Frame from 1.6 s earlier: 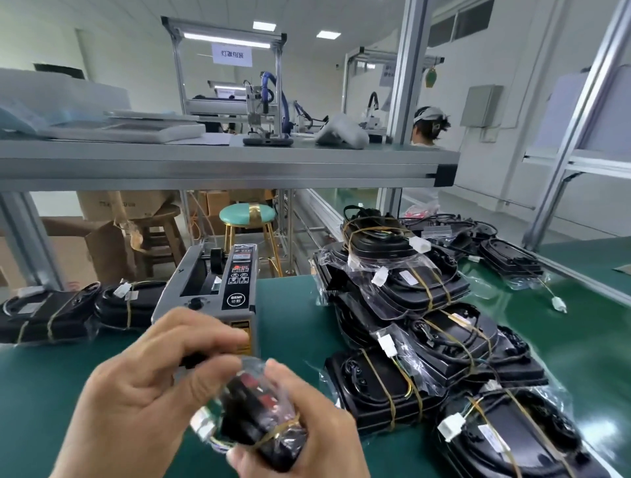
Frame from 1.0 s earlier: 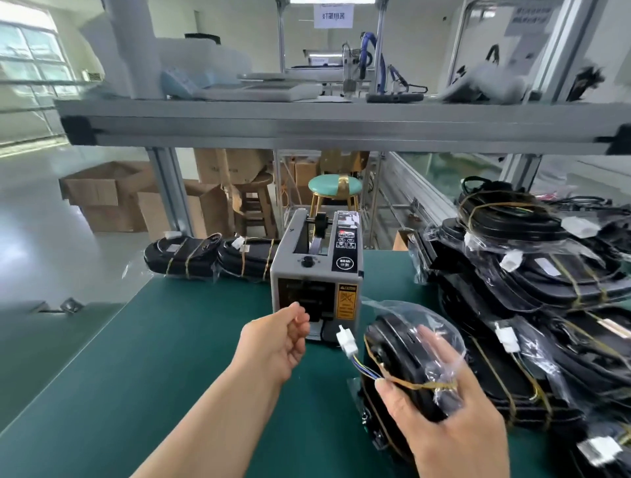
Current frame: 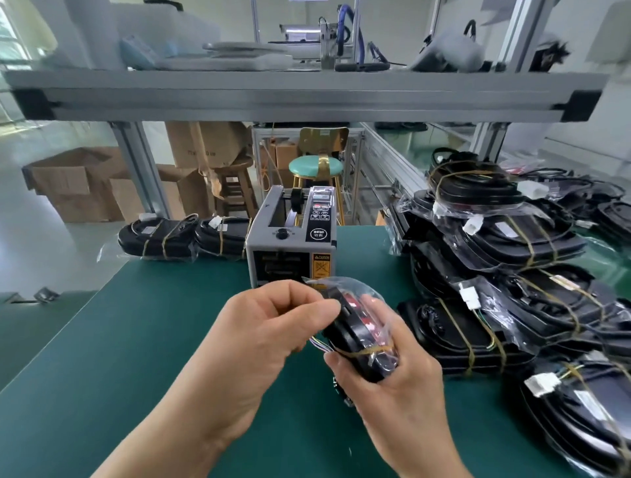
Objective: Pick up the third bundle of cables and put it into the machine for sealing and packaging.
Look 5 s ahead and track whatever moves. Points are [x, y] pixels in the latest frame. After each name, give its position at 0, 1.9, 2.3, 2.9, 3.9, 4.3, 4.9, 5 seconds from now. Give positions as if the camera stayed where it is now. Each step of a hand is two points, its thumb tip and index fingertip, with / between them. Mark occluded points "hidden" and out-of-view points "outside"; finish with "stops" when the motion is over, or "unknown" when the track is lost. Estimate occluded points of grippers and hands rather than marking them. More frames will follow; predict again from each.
black cable bundle in clear plastic with rubber bands: [359, 340] [330, 354] [330, 361] [331, 371] [320, 355] hidden hidden hidden
left hand: [342, 308]/[324, 327] [369, 409]/[365, 319] unknown
right hand: [319, 367]/[353, 306] [343, 445]/[357, 340] unknown

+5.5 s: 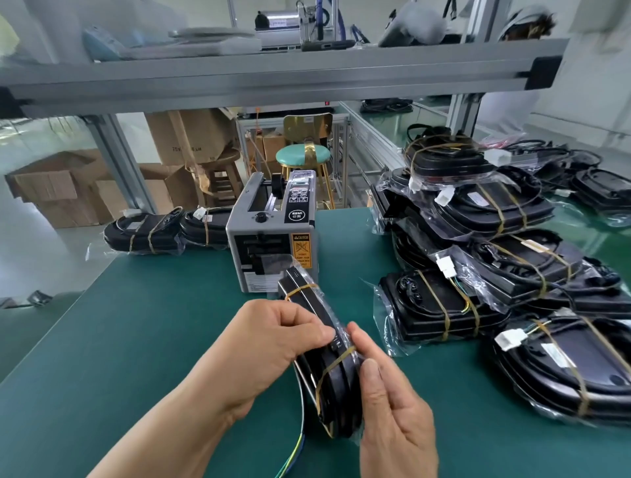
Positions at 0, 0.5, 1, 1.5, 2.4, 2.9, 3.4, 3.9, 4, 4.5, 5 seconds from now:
left hand: [336, 329]/[327, 341] [338, 328]/[332, 340] [341, 327]/[335, 341] [327, 327]/[311, 338] [335, 331]/[326, 340] [339, 331]/[330, 336] stops
right hand: [359, 371]/[345, 335] [359, 370]/[344, 333] [361, 361]/[350, 329] [321, 335]/[347, 338] [340, 327]/[351, 351] stops

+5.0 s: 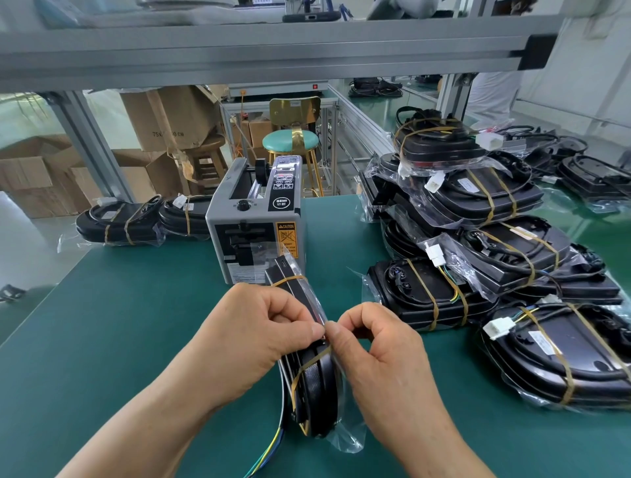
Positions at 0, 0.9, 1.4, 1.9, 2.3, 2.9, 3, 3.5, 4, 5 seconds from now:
black cable bundle in clear plastic with rubber bands: [307, 357] [305, 356] [304, 356] [302, 357] [303, 361] [298, 338] [299, 337] [294, 325] [299, 329] [297, 337]
left hand: [327, 329]/[316, 332] [330, 327]/[317, 330] [328, 330]/[315, 333] [325, 330]/[310, 334] [324, 335]/[308, 328] [318, 351]/[298, 311] [323, 350]/[294, 312] [311, 353]/[284, 332] [245, 240]/[249, 249] [286, 257]/[272, 270]
right hand: [325, 322]/[335, 345] [327, 324]/[337, 346] [321, 323]/[333, 347] [320, 324]/[332, 346] [319, 325]/[331, 347] [319, 312]/[326, 337] [308, 284]/[318, 298] [298, 237]/[295, 254] [294, 231]/[299, 259] [286, 237]/[292, 262]

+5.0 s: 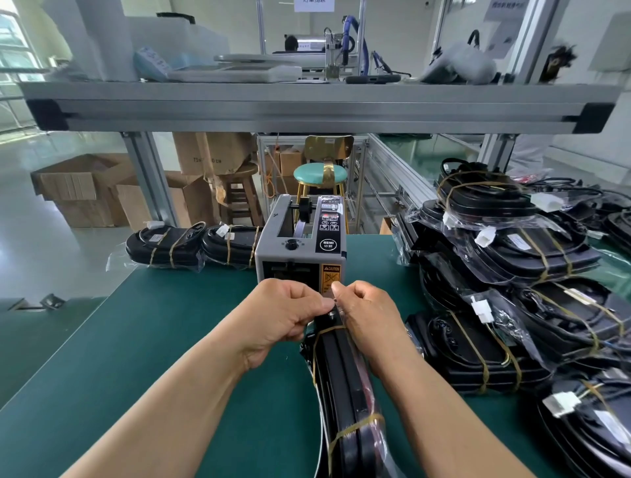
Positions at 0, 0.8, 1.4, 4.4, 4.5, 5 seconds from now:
black cable bundle in clear plastic with rubber bands: [342, 389] [345, 386] [344, 391] hidden hidden [368, 414]
left hand: [335, 302]/[324, 317] [334, 298]/[322, 304] [338, 306]/[328, 312] unknown
right hand: [333, 280]/[337, 306] [334, 281]/[335, 305] [333, 281]/[325, 312] unknown

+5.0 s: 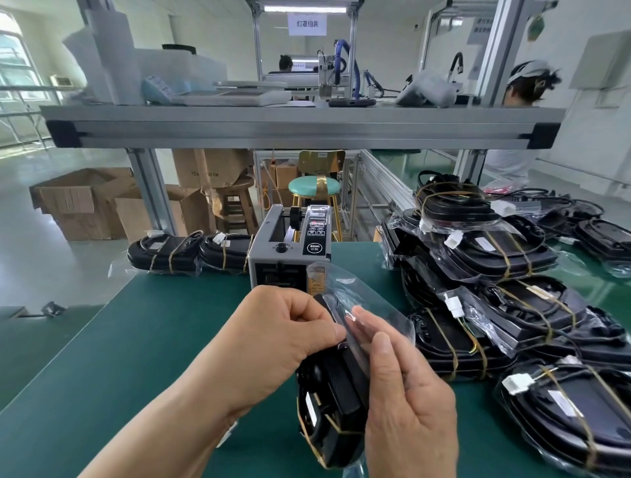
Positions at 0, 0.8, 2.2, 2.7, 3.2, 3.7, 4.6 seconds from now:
black cable bundle in clear plastic with rubber bands: [337, 376] [335, 378] [332, 380] [333, 381] hidden hidden [338, 402]
left hand: [348, 331]/[334, 340] [338, 337]/[325, 325] [343, 422]/[330, 342] [359, 439]/[332, 353] unknown
right hand: [377, 340]/[359, 307] [372, 337]/[355, 311] [331, 417]/[347, 349] [364, 398]/[349, 364] unknown

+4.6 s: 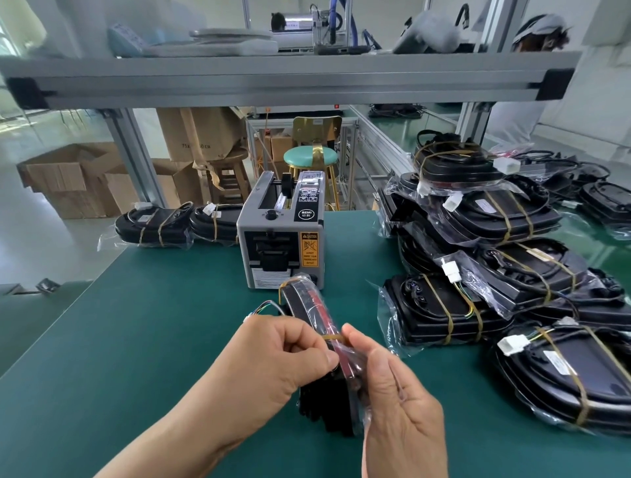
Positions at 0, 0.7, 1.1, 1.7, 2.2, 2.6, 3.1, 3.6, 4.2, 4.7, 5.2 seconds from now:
black cable bundle in clear plastic with rubber bands: [327, 367] [324, 350] [329, 352] [335, 344] [326, 333] [336, 337] [326, 335] [326, 341] stops
left hand: [345, 357]/[327, 368] [334, 362]/[319, 332] [352, 376]/[331, 333] [356, 375]/[323, 340] [343, 372]/[321, 337] [266, 248]/[269, 255] [269, 248]/[261, 251] [328, 277]/[319, 281] [329, 277]/[319, 281] [329, 281]/[321, 285] [327, 282]/[316, 286]
right hand: [371, 356]/[347, 330] [373, 354]/[353, 328] [378, 356]/[354, 333] [290, 286]/[314, 274] [330, 270]/[343, 285] [345, 273]/[342, 282] [336, 272]/[337, 285] [335, 275]/[338, 284] stops

